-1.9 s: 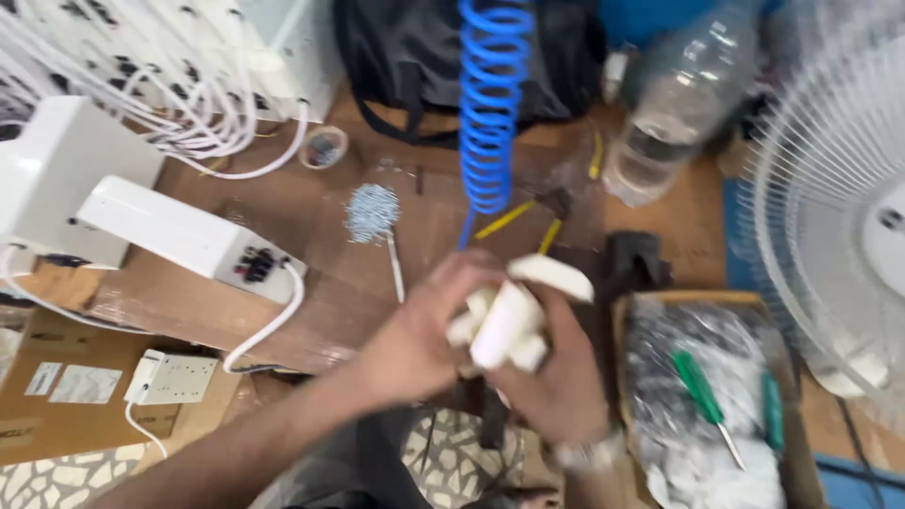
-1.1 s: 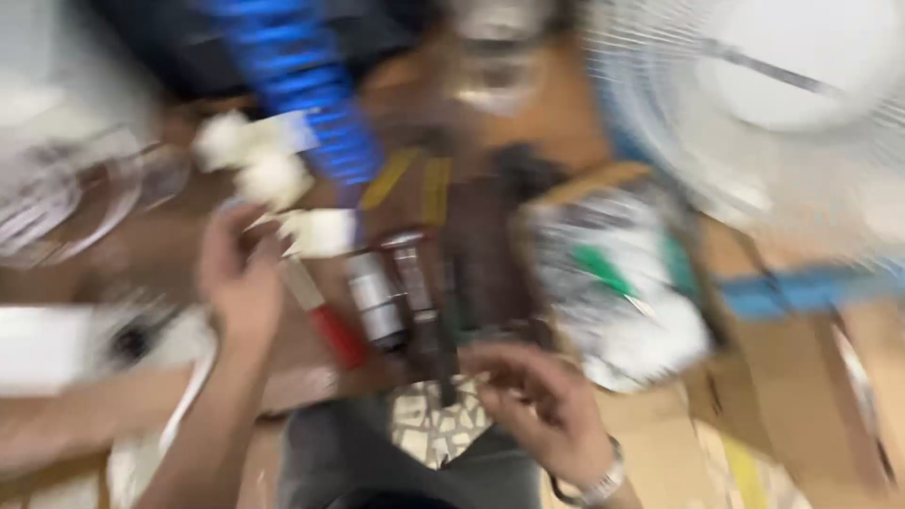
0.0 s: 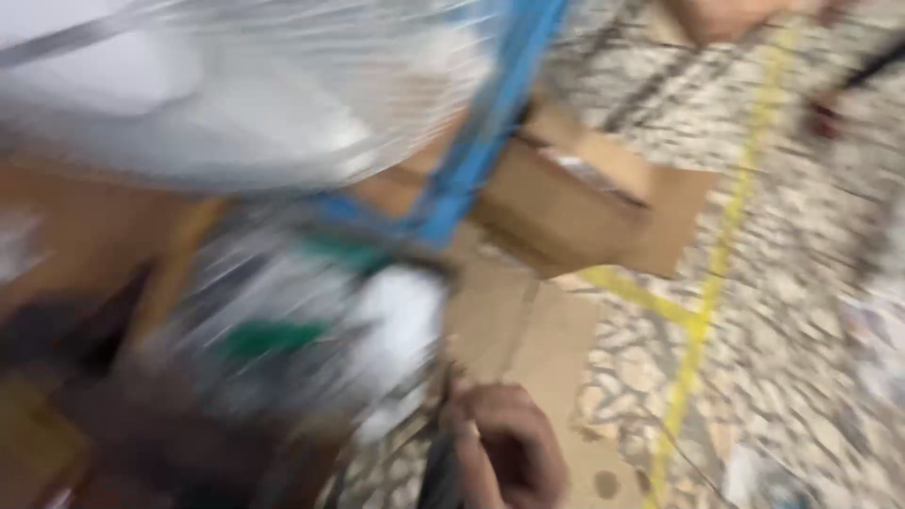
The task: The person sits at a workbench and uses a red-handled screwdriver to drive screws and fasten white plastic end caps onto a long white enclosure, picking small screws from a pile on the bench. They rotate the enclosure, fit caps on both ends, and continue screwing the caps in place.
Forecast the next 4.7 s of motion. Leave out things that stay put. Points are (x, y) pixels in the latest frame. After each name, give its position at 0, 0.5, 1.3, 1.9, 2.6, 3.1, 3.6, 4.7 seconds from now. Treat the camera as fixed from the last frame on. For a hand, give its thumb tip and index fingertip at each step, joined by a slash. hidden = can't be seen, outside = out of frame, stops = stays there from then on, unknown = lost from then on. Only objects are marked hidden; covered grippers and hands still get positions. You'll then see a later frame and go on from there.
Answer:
white plastic end cap: hidden (175, 316) (175, 316) (0, 481) outside stops
left hand: (268, 469)/(261, 458) outside outside outside unknown
right hand: (466, 413)/(483, 386) outside outside outside outside outside outside outside

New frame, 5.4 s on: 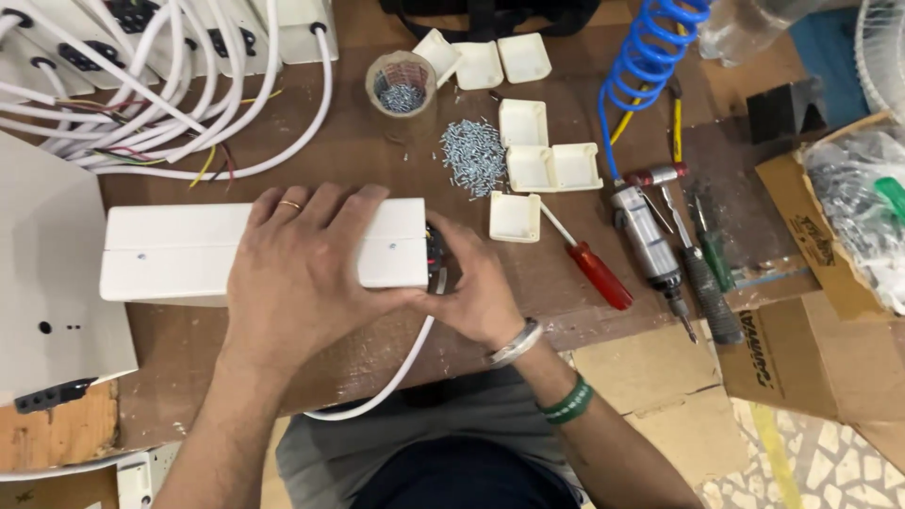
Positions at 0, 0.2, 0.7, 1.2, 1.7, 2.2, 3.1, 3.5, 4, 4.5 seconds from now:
long white enclosure: (266, 254) (260, 253) (258, 274) (271, 292) stops
red-handled screwdriver: (573, 243) (573, 243) (573, 243) (573, 243) (573, 243) (573, 243) (573, 243) (573, 243) (602, 306) (590, 313)
white plastic end cap: (515, 216) (515, 216) (515, 216) (515, 216) (515, 216) (523, 244) (485, 297) (500, 298) stops
small silver screw: hidden hidden hidden hidden (498, 322) hidden hidden hidden (506, 240) (508, 220)
left hand: (413, 301)/(371, 192) (417, 304)/(368, 194) (411, 299)/(359, 197) (520, 367)/(499, 328) (489, 316)/(495, 315) (482, 310)/(486, 311) (484, 321)/(489, 322) (485, 321)/(491, 323) (496, 239)/(507, 240) (493, 218)/(500, 219)
right hand: (405, 297)/(427, 209) (464, 265)/(454, 203) (468, 171)/(463, 168) (517, 242)/(516, 230) (508, 331)/(515, 286) (517, 267)/(525, 239) (480, 257)/(488, 229) (522, 274)/(549, 233) (617, 333)/(624, 308) (603, 341)/(611, 319)

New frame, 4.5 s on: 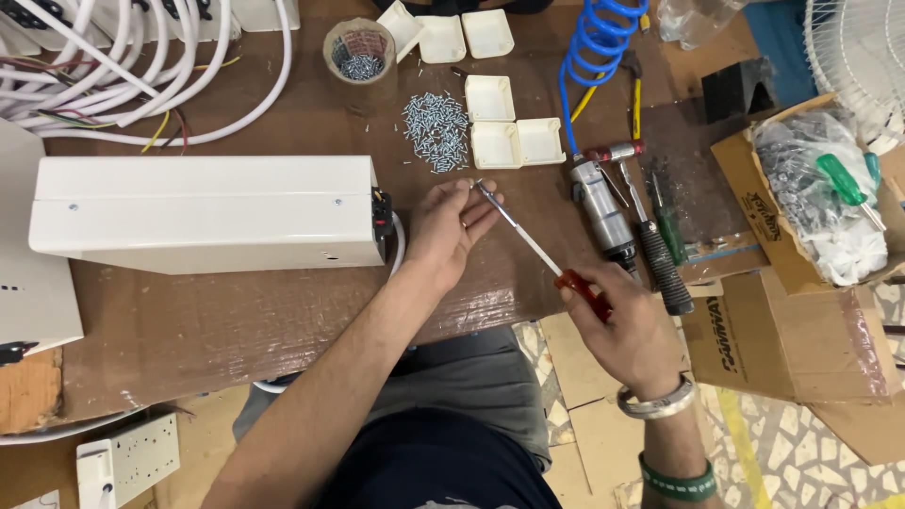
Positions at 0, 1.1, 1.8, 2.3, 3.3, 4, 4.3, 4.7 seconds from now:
long white enclosure: (206, 213) (206, 213) (206, 213) (206, 213) (248, 185) (226, 195) (217, 187) (217, 187)
red-handled screwdriver: (554, 269) (554, 258) (557, 256) (573, 256) (606, 235) (583, 241) (596, 241) (611, 240)
white plastic end cap: (460, 231) (460, 231) (460, 231) (460, 231) (427, 200) (441, 253) (461, 267) (483, 283)
small silver screw: (475, 184) (477, 165) (473, 162) (512, 152) (533, 106) (473, 167) (505, 147) (525, 138)
left hand: (461, 182)/(468, 183) (462, 161)/(472, 162) (466, 164)/(476, 165) (479, 195)/(464, 166) (413, 248)/(453, 123) (391, 235)/(426, 148) (490, 353)/(510, 305) (472, 280)/(476, 263)
right hand: (565, 292)/(573, 271) (563, 286)/(567, 267) (558, 285)/(572, 259) (594, 272)/(568, 295) (614, 264)/(590, 256) (590, 276)/(588, 246) (601, 275)/(602, 252) (613, 273)/(613, 251)

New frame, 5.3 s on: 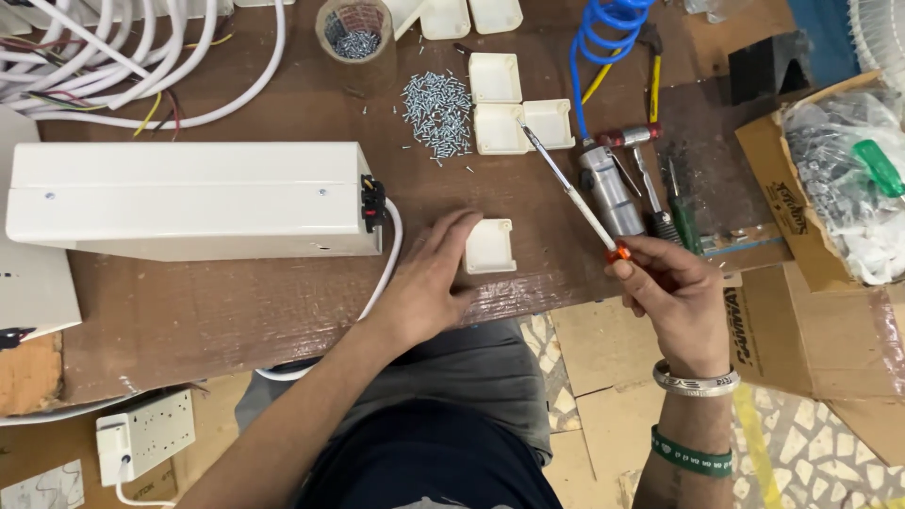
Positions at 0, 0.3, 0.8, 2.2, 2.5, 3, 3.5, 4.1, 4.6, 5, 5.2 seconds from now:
long white enclosure: (191, 199) (191, 199) (191, 199) (191, 199) (191, 199) (191, 199) (195, 188) (210, 179) (222, 181) (194, 185) (163, 195)
red-handled screwdriver: (604, 236) (605, 235) (611, 236) (608, 277) (607, 275) (592, 270) (547, 191) (509, 159) (504, 159) (502, 169) (502, 207)
white plastic end cap: (489, 246) (492, 242) (500, 255) (477, 250) (479, 254) (476, 254) (411, 206) (379, 184) (378, 190) (369, 192) (351, 212)
small silver screw: (522, 124) (525, 124) (529, 128) (494, 238) (496, 242) hidden hidden hidden hidden hidden hidden
left hand: (478, 293)/(472, 212) (485, 262)/(470, 244) (488, 290)/(472, 222) (477, 294)/(495, 203) (473, 297)/(496, 206) (465, 285)/(501, 202) (401, 234)/(437, 113) (370, 222)/(379, 87) (371, 225)/(378, 97) (372, 242)/(349, 126) (354, 248)/(341, 161)
right hand: (621, 266)/(623, 240) (623, 266)/(625, 239) (627, 266)/(630, 241) (639, 303)/(632, 271) (635, 302)/(630, 268) (614, 290)/(610, 261) (581, 212)/(572, 178) (536, 176)/(527, 147) (530, 175)/(521, 145) (531, 191)/(532, 164) (532, 224)/(527, 203)

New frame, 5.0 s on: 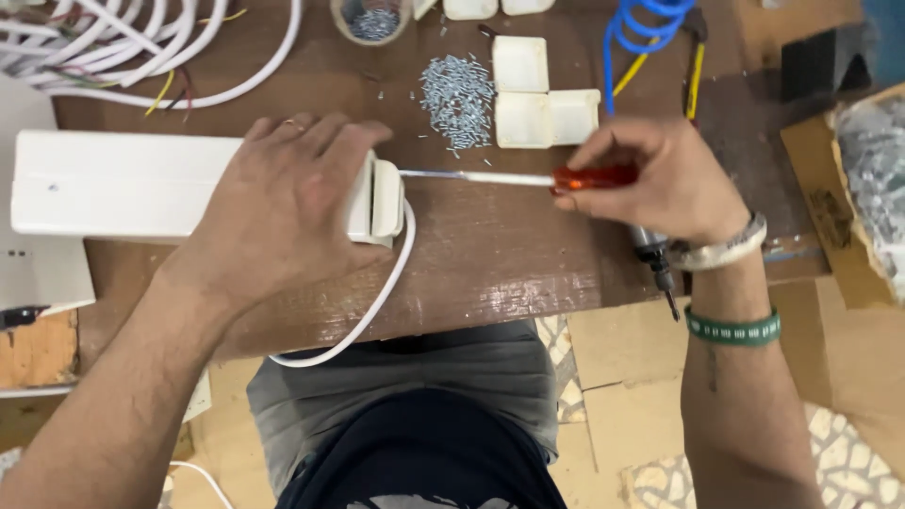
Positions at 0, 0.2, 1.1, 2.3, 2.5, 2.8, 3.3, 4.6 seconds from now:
red-handled screwdriver: (537, 180) (533, 220) (539, 234) (527, 226) (528, 230) (548, 233) (536, 224) (538, 218)
white plastic end cap: (386, 199) (381, 221) (397, 234) (393, 231) (389, 237) (400, 229) stops
left hand: (385, 251)/(370, 124) (366, 258)/(358, 163) (362, 265)/(356, 200) (370, 270)/(370, 156) (371, 272)/(372, 160) (373, 269)/(372, 182) (376, 262)/(373, 170) (381, 267)/(372, 155)
right hand: (567, 208)/(572, 178) (563, 243)/(561, 219) (560, 255)/(562, 216) (548, 255)/(549, 224) (548, 250)/(555, 210) (571, 247)/(562, 242) (550, 250)/(562, 211) (555, 239)/(562, 203)

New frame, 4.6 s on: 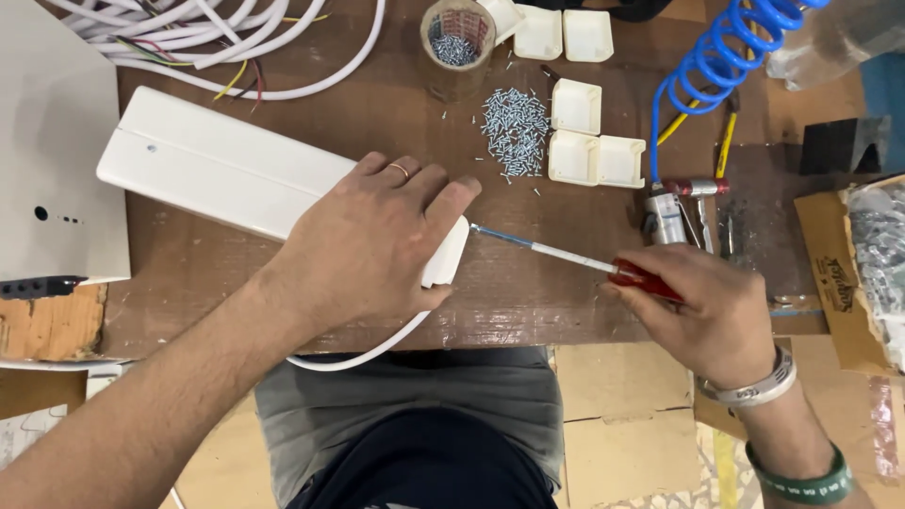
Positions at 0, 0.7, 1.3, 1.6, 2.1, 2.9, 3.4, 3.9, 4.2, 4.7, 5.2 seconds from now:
long white enclosure: (271, 184) (271, 181) (273, 177) (263, 134) (262, 134) (252, 140) stops
red-handled screwdriver: (597, 264) (586, 271) (619, 280) (608, 248) (553, 177) (572, 284) (564, 334) (561, 333) (564, 333) (557, 339) (561, 321)
white plastic end cap: (447, 253) (447, 253) (449, 248) (441, 199) (443, 202) (430, 200) stops
small silver screw: hidden hidden hidden hidden hidden (513, 275) (487, 235) (484, 238) (487, 238) (485, 239) (471, 215)
left hand: (444, 288)/(462, 180) (442, 291)/(463, 175) (435, 289)/(458, 176) (433, 258)/(453, 130) (442, 265)/(462, 134) (497, 279)/(508, 276) (471, 234)/(477, 237) (474, 235)/(478, 241) (476, 235)/(480, 241) (474, 238)/(483, 235) (475, 249)/(484, 236)
right hand: (611, 288)/(623, 255) (602, 301)/(609, 270) (625, 308)/(619, 293) (592, 267)/(602, 269) (543, 187)/(556, 191) (525, 299)/(535, 282) (564, 367)/(573, 324) (562, 369)/(567, 324) (563, 368)/(567, 323) (564, 374)/(560, 329) (582, 355)/(571, 332)

